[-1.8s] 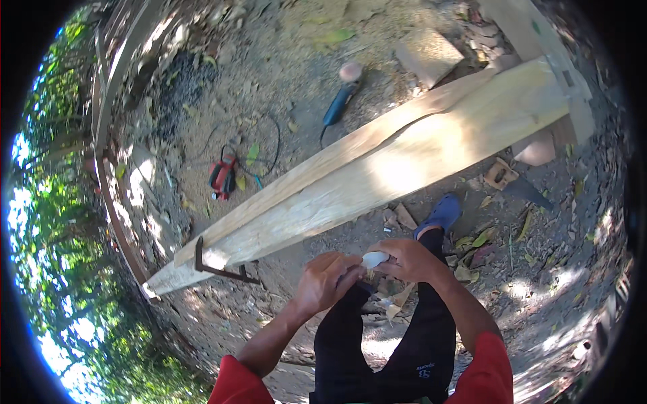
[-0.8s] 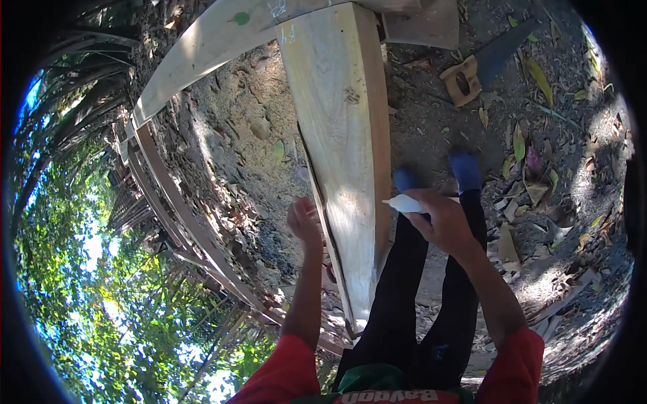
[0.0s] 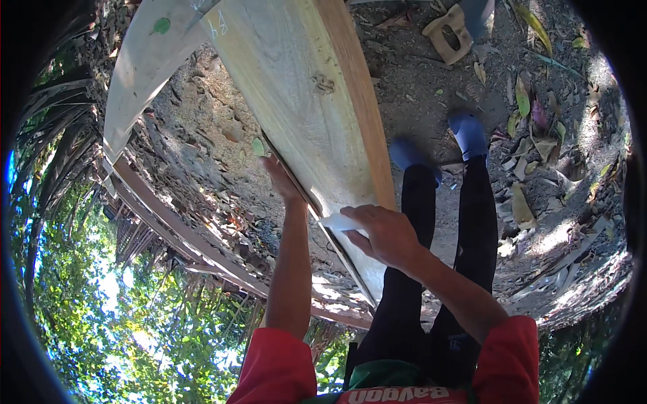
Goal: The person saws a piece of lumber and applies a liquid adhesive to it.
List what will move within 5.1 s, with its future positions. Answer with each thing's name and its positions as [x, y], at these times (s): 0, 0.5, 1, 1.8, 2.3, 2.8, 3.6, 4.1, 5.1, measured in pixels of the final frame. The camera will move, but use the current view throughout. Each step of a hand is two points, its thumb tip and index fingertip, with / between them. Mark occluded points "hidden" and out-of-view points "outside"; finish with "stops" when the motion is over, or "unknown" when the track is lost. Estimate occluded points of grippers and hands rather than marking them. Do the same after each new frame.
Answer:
translucent white glue bottle: [341, 222] [330, 212] [323, 202] [333, 216] [333, 221] [337, 223] [310, 189] [318, 199] [336, 217]
right hand: [351, 230]/[348, 210] [335, 222]/[348, 215] [325, 214]/[340, 212] [333, 227]/[351, 223] [338, 232]/[352, 227] [343, 233]/[356, 226] [313, 205]/[331, 199] [321, 212]/[338, 206] [335, 228]/[351, 222]

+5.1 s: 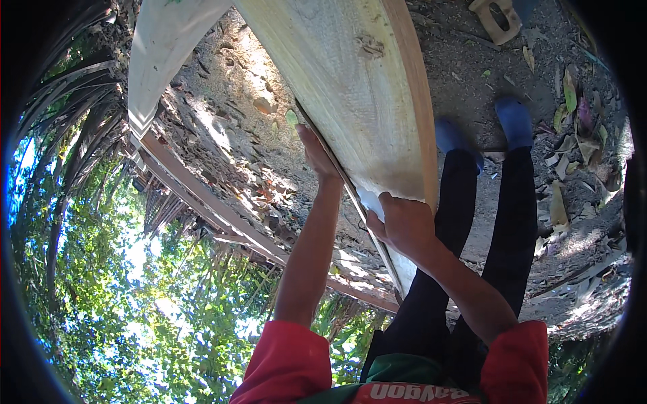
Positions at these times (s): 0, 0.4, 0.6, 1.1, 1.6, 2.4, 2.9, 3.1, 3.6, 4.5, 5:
translucent white glue bottle: [371, 202] [372, 200] [382, 208] outside outside stops
left hand: [295, 128]/[316, 111] [296, 128]/[316, 111] [298, 130]/[316, 115] [306, 129]/[331, 115] [300, 135]/[331, 120] [325, 139]/[314, 127] [320, 146]/[321, 123] [312, 147]/[320, 124] [349, 176]/[302, 144] [345, 181]/[299, 154] [344, 168]/[308, 134]
right hand: [370, 215]/[387, 210] [374, 215]/[390, 211] [388, 220]/[400, 211] [324, 9]/outside [388, 94]/[436, 45] [383, 132]/[435, 79] [383, 133]/[435, 81] [383, 133]/[435, 82] [379, 130]/[433, 75] [373, 137]/[430, 74] [382, 135]/[434, 80]

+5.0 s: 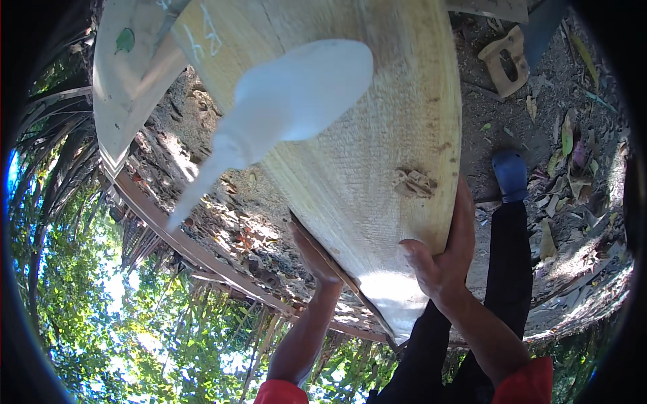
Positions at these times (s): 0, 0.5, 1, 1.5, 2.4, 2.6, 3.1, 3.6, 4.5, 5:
left hand: [341, 262]/[298, 220] [336, 260]/[297, 220] [337, 257]/[296, 224] [301, 219]/[333, 197] [332, 208]/[348, 201] [332, 208]/[350, 202] [334, 207]/[348, 202] [333, 208]/[351, 206] [334, 209]/[353, 205] [329, 212]/[353, 205]
right hand: [394, 250]/[455, 172] [401, 251]/[453, 174] [407, 251]/[460, 178] [430, 223]/[461, 169] [496, 192]/[509, 166] [494, 194]/[506, 169] [503, 191]/[509, 174] [498, 194]/[503, 174] [494, 200]/[493, 179] [492, 201]/[488, 178]

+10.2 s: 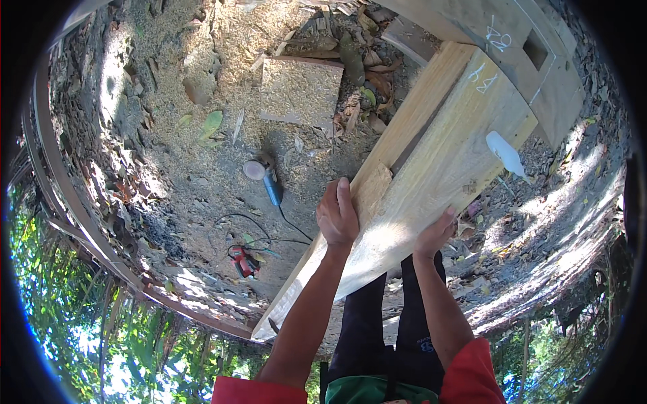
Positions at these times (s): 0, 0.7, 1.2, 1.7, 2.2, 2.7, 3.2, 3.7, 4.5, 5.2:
translucent white glue bottle: [504, 154] [504, 154] [504, 154] [504, 154] [504, 154] [504, 154] [504, 154] [504, 154] [504, 154] [487, 168]
left hand: [344, 183]/[346, 185] [320, 178]/[334, 180] [312, 178]/[305, 165] [316, 178]/[303, 162] [261, 171]/[271, 163] [349, 189]/[328, 169] [344, 191]/[331, 171] [362, 196]/[344, 169] [373, 208]/[352, 169] [379, 227]/[359, 168]
right hand: [453, 208]/[441, 198] [431, 204]/[428, 194] [413, 205]/[428, 192] [412, 203]/[428, 190] [413, 201]/[429, 189] [411, 200]/[430, 190] [413, 201]/[429, 190] [413, 199]/[429, 189] [470, 181]/[513, 168] [474, 176]/[492, 159]

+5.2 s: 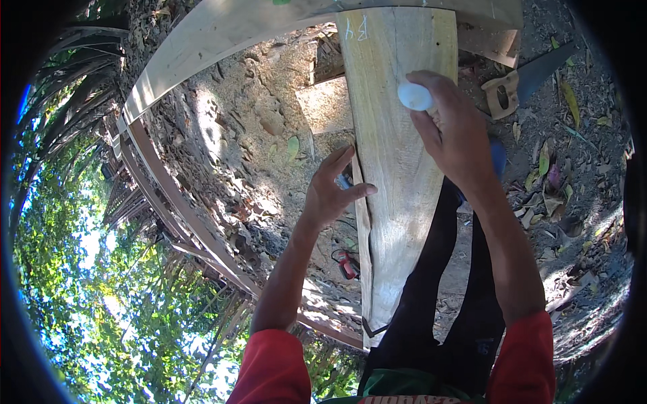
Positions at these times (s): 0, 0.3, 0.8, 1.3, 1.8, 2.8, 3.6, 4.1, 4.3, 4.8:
translucent white glue bottle: [414, 96] [383, 171] [376, 174] [395, 183] [403, 88] stops
left hand: [375, 192]/[352, 148] [375, 201]/[353, 147] [374, 201]/[356, 146] [368, 194]/[352, 150] [371, 191]/[354, 149] [374, 203]/[357, 148] [373, 205]/[356, 148] [366, 216]/[352, 148] [366, 222]/[354, 151] [363, 223]/[353, 150]
right hand: [413, 111]/[415, 85] [385, 182]/[393, 164] [373, 188]/[390, 183] [393, 195]/[407, 182] [411, 97]/[411, 76] [422, 144]/[455, 124] [422, 145]/[457, 124] [418, 151]/[455, 129] stops

